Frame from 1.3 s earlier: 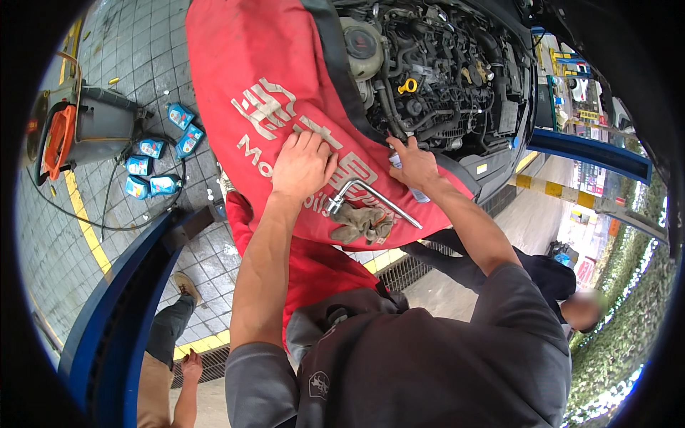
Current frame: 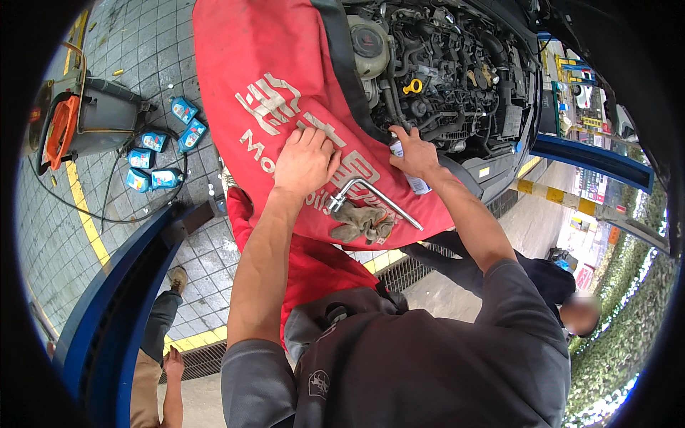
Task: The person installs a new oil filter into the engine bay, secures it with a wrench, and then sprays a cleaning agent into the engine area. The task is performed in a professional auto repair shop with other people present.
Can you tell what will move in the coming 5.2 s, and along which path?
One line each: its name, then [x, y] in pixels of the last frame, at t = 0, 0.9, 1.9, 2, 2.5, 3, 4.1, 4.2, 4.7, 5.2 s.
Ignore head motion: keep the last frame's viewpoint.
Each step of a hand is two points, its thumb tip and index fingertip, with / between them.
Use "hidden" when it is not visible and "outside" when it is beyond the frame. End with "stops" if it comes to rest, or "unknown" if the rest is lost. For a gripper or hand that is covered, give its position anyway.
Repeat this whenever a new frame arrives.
white aerosol spray can: [410, 168] [399, 158] [404, 154] [399, 155] [406, 172] [399, 165] [420, 160] [420, 154] [427, 144] [418, 136]
left hand: [337, 153]/[325, 150] [337, 153]/[325, 150] [321, 156]/[310, 152] [320, 156]/[309, 152] [314, 156]/[307, 150] [309, 155]/[300, 147] [307, 158]/[298, 148] [307, 159]/[300, 148] [316, 160]/[306, 152] [321, 160]/[312, 153]
right hand: [393, 158]/[393, 128] [390, 160]/[383, 133] [393, 137]/[410, 112] [390, 138]/[405, 113] [404, 155]/[428, 139] [400, 146]/[422, 134] [424, 141]/[443, 129] [423, 135]/[441, 123] [426, 126]/[442, 109] [410, 118]/[425, 97]

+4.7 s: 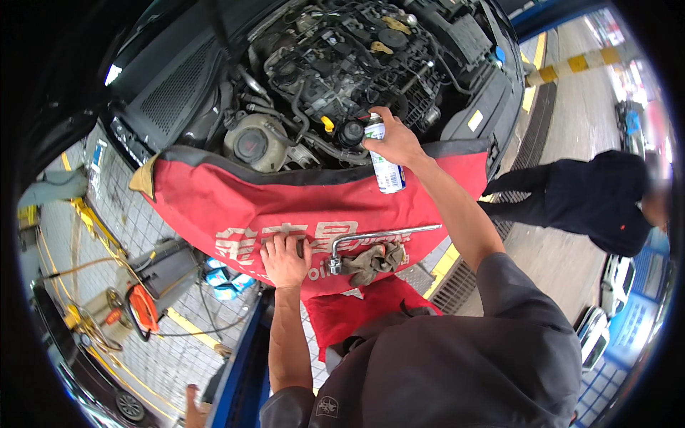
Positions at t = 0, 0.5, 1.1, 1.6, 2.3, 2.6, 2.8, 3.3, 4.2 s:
white aerosol spray can: [384, 156] [373, 154] [389, 188] [427, 243] [389, 321] [432, 312] [432, 319] [435, 304] [410, 277]
left hand: [304, 241]/[293, 241] [307, 239]/[297, 240] [303, 238]/[292, 238] [304, 232]/[296, 231] [377, 340]/[370, 310] [370, 323]/[364, 297] [380, 306]/[373, 282] [405, 295]/[399, 273] [418, 295]/[408, 271]
right hand: [368, 144]/[375, 110] [353, 147]/[354, 112] [369, 177]/[369, 137] [416, 235]/[433, 191] [380, 337]/[400, 300] [421, 321]/[444, 299] [425, 320]/[442, 306] [431, 309]/[445, 296] [434, 304]/[442, 275]

